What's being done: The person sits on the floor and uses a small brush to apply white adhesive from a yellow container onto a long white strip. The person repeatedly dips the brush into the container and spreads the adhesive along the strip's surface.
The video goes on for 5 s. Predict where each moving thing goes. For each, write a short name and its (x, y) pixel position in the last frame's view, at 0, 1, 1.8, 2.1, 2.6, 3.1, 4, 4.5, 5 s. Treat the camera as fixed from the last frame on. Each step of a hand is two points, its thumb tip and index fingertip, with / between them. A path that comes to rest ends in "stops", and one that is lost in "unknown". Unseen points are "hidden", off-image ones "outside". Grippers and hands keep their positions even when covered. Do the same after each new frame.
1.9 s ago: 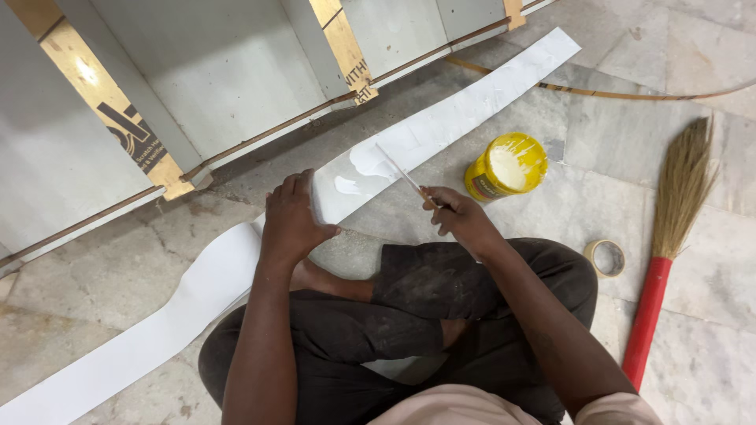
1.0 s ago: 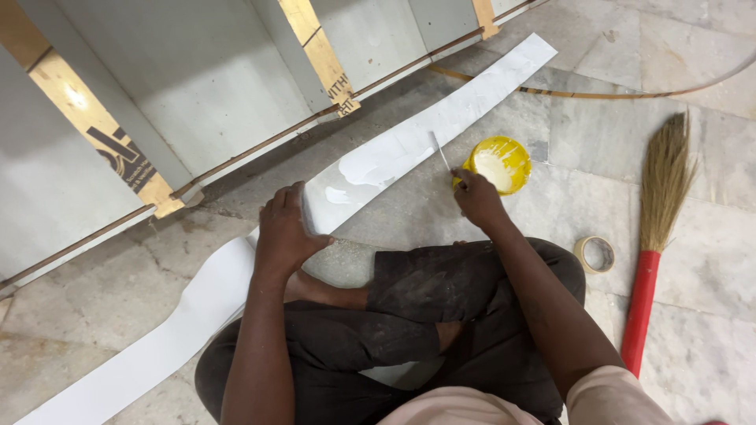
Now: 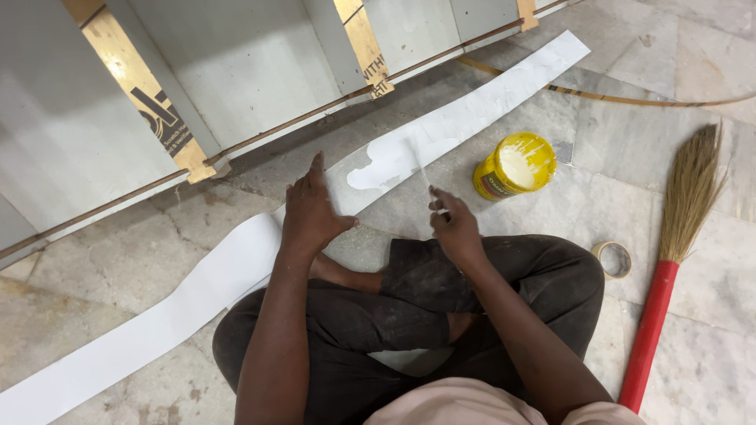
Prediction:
thin flat glue applicator stick: (431, 191) (408, 204) (400, 223) (424, 196) (386, 187) (453, 177) (465, 136) (448, 147) (440, 134)
long white flexible strip: (144, 335) (140, 333) (133, 335) (130, 335) (128, 335) (129, 332) (126, 332) (123, 336) (116, 329)
left hand: (358, 225)/(316, 152) (359, 221)/(321, 150) (357, 221)/(322, 151) (359, 222)/(323, 153) (359, 220)/(324, 150) (358, 220)/(323, 144) (359, 219)/(327, 144) (358, 218)/(328, 146) (343, 210)/(334, 147)
right hand: (433, 217)/(433, 188) (416, 230)/(410, 201) (415, 252)/(406, 224) (439, 223)/(430, 195) (407, 205)/(388, 183) (464, 185)/(452, 165) (474, 153)/(477, 119) (469, 173)/(454, 151) (446, 133)/(432, 130)

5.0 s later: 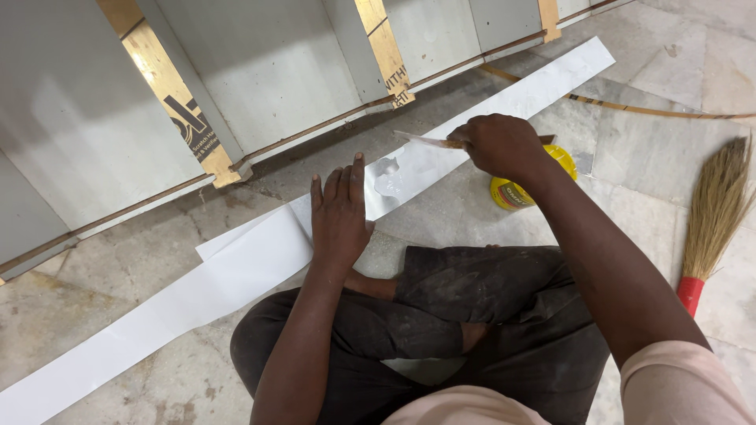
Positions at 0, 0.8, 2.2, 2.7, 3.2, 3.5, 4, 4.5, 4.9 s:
thin flat glue applicator stick: (461, 144) (451, 190) (527, 142) (526, 141) (528, 140) (525, 138) (525, 141) (585, 148) (667, 174)
long white laminate strip: (430, 159) (435, 154) (446, 151) (446, 148) (444, 150) (443, 151) (445, 152) (446, 152) (468, 147)
long white flexible strip: (144, 329) (164, 335) (208, 325) (203, 324) (200, 327) (198, 329) (198, 328) (206, 325) (232, 312)
left hand: (362, 218)/(356, 156) (379, 226)/(350, 155) (382, 230)/(344, 156) (381, 229)/(343, 155) (380, 229)/(344, 157) (379, 230)/(342, 158) (379, 231)/(344, 160) (381, 229)/(346, 157) (397, 230)/(366, 161)
right hand: (468, 143)/(453, 140) (464, 212)/(454, 189) (535, 155)/(533, 147) (536, 153)/(533, 149) (537, 153)/(537, 150) (533, 151)/(535, 148) (532, 151)/(533, 150) (592, 150)/(579, 144) (669, 172)/(671, 168)

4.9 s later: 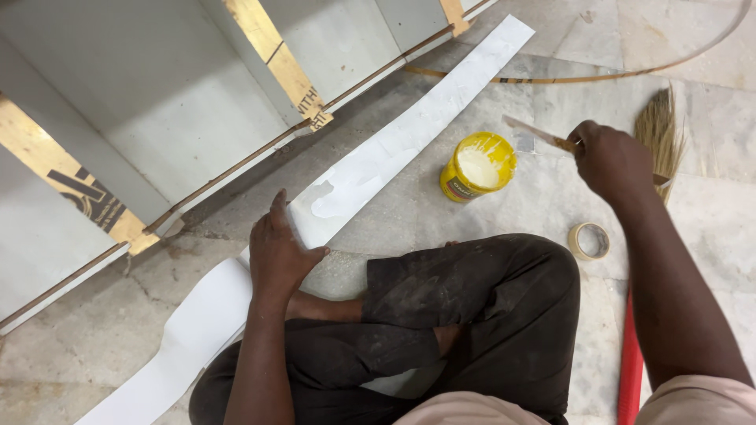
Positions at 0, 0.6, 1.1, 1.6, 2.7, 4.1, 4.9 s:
thin flat glue applicator stick: (574, 148) (574, 163) (537, 152) (530, 144) (538, 196) (461, 193) (458, 199)
long white laminate strip: (380, 157) (414, 145) (417, 150) (415, 152) (423, 132) (411, 145) (406, 152)
long white flexible strip: (154, 384) (168, 382) (135, 410) (138, 407) (183, 381) outside outside
left hand: (329, 253)/(280, 191) (364, 242)/(325, 184) (354, 251)/(321, 191) (335, 279)/(299, 221) (332, 260)/(298, 204) (330, 264)/(290, 204) (330, 265)/(287, 204)
right hand: (575, 146)/(577, 141) (576, 162)/(569, 159) (528, 151)/(527, 152) (522, 152)/(523, 153) (547, 199)/(540, 197) (457, 201)/(461, 189) (458, 197)/(460, 197)

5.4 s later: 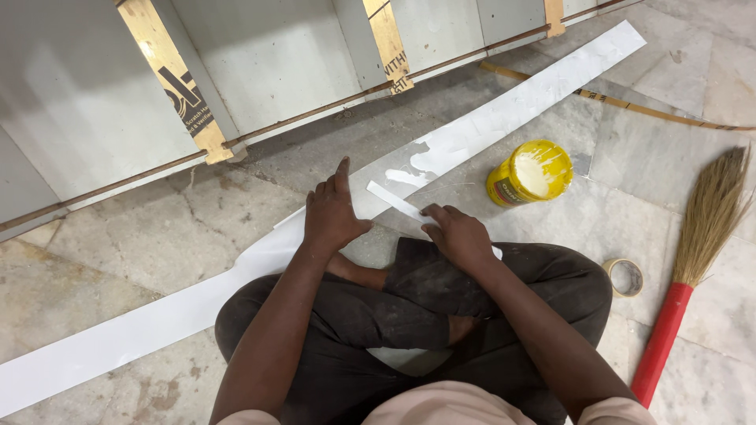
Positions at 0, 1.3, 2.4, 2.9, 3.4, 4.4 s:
thin flat glue applicator stick: (428, 220) (596, 174) (591, 210) (588, 211) (601, 197) (570, 172)
long white laminate strip: (469, 133) (487, 131) (498, 128) (498, 126) (491, 131) (483, 136)
long white flexible strip: (137, 331) (208, 300) (240, 278) (243, 274) (243, 275) (180, 314)
right hand: (425, 229)/(426, 214) (586, 170)/(586, 168) (596, 213)/(593, 212) (582, 216)/(600, 211) (592, 203)/(608, 205) (573, 188)/(587, 184)

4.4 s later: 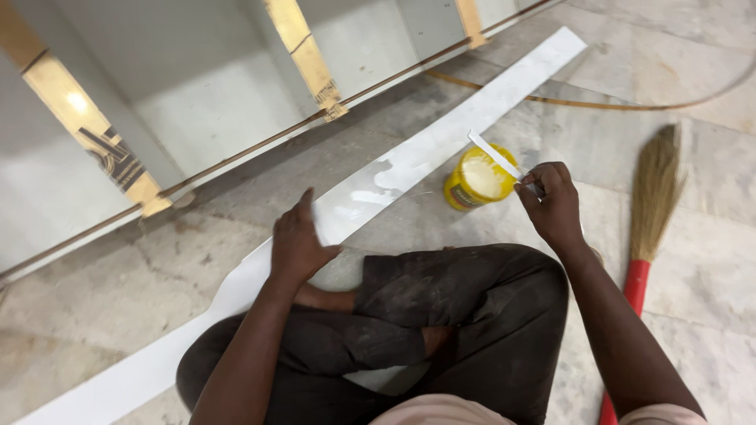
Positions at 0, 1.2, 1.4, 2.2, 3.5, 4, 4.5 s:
thin flat glue applicator stick: (514, 172) (410, 219) (429, 210) (450, 210) (373, 187) (375, 177) (364, 173)
long white flexible strip: (136, 378) (103, 401) (106, 399) (104, 402) (120, 372) (101, 399) (108, 374)
left hand: (341, 250)/(308, 188) (339, 250)/(300, 188) (339, 250)/(300, 189) (340, 251)/(301, 188) (340, 245)/(312, 200) (308, 282)/(284, 203) (212, 317)/(197, 248)
right hand: (519, 188)/(531, 182) (421, 226)/(414, 220) (438, 217)/(432, 210) (454, 213)/(453, 207) (384, 224)/(359, 150) (385, 213)/(363, 141) (379, 210)/(358, 137)

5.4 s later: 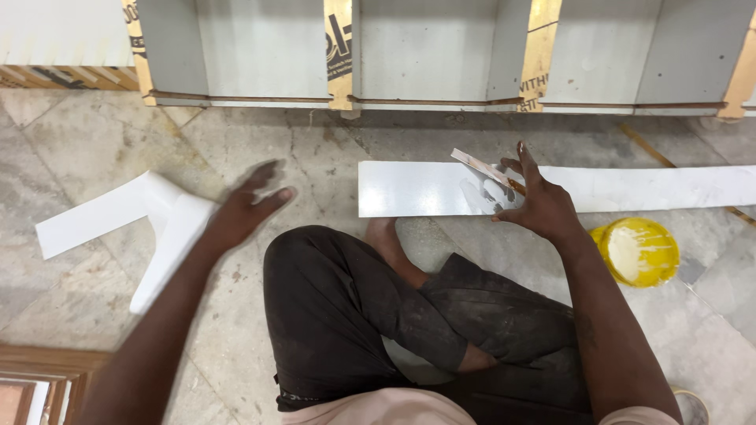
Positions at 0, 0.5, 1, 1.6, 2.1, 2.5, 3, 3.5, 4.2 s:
thin flat glue applicator stick: (506, 179) (517, 183) (631, 203) (620, 255) (557, 236) (507, 227) (544, 213) (548, 216) (546, 202)
long white laminate strip: (597, 189) (607, 190) (588, 177) (562, 176) (599, 181) (593, 179) stops
left hand: (286, 195)/(275, 166) (370, 164)/(404, 164) (366, 151)/(409, 159) (349, 150)/(394, 144) (368, 158)/(406, 153) (368, 163)/(401, 159) stops
right hand: (495, 222)/(527, 142) (500, 224)/(539, 140) (621, 221)/(631, 211) (616, 262)/(633, 261) (556, 246)/(567, 244) (504, 238)/(512, 232) (537, 226)/(546, 225) (546, 230)/(555, 227) (548, 218)/(551, 207)

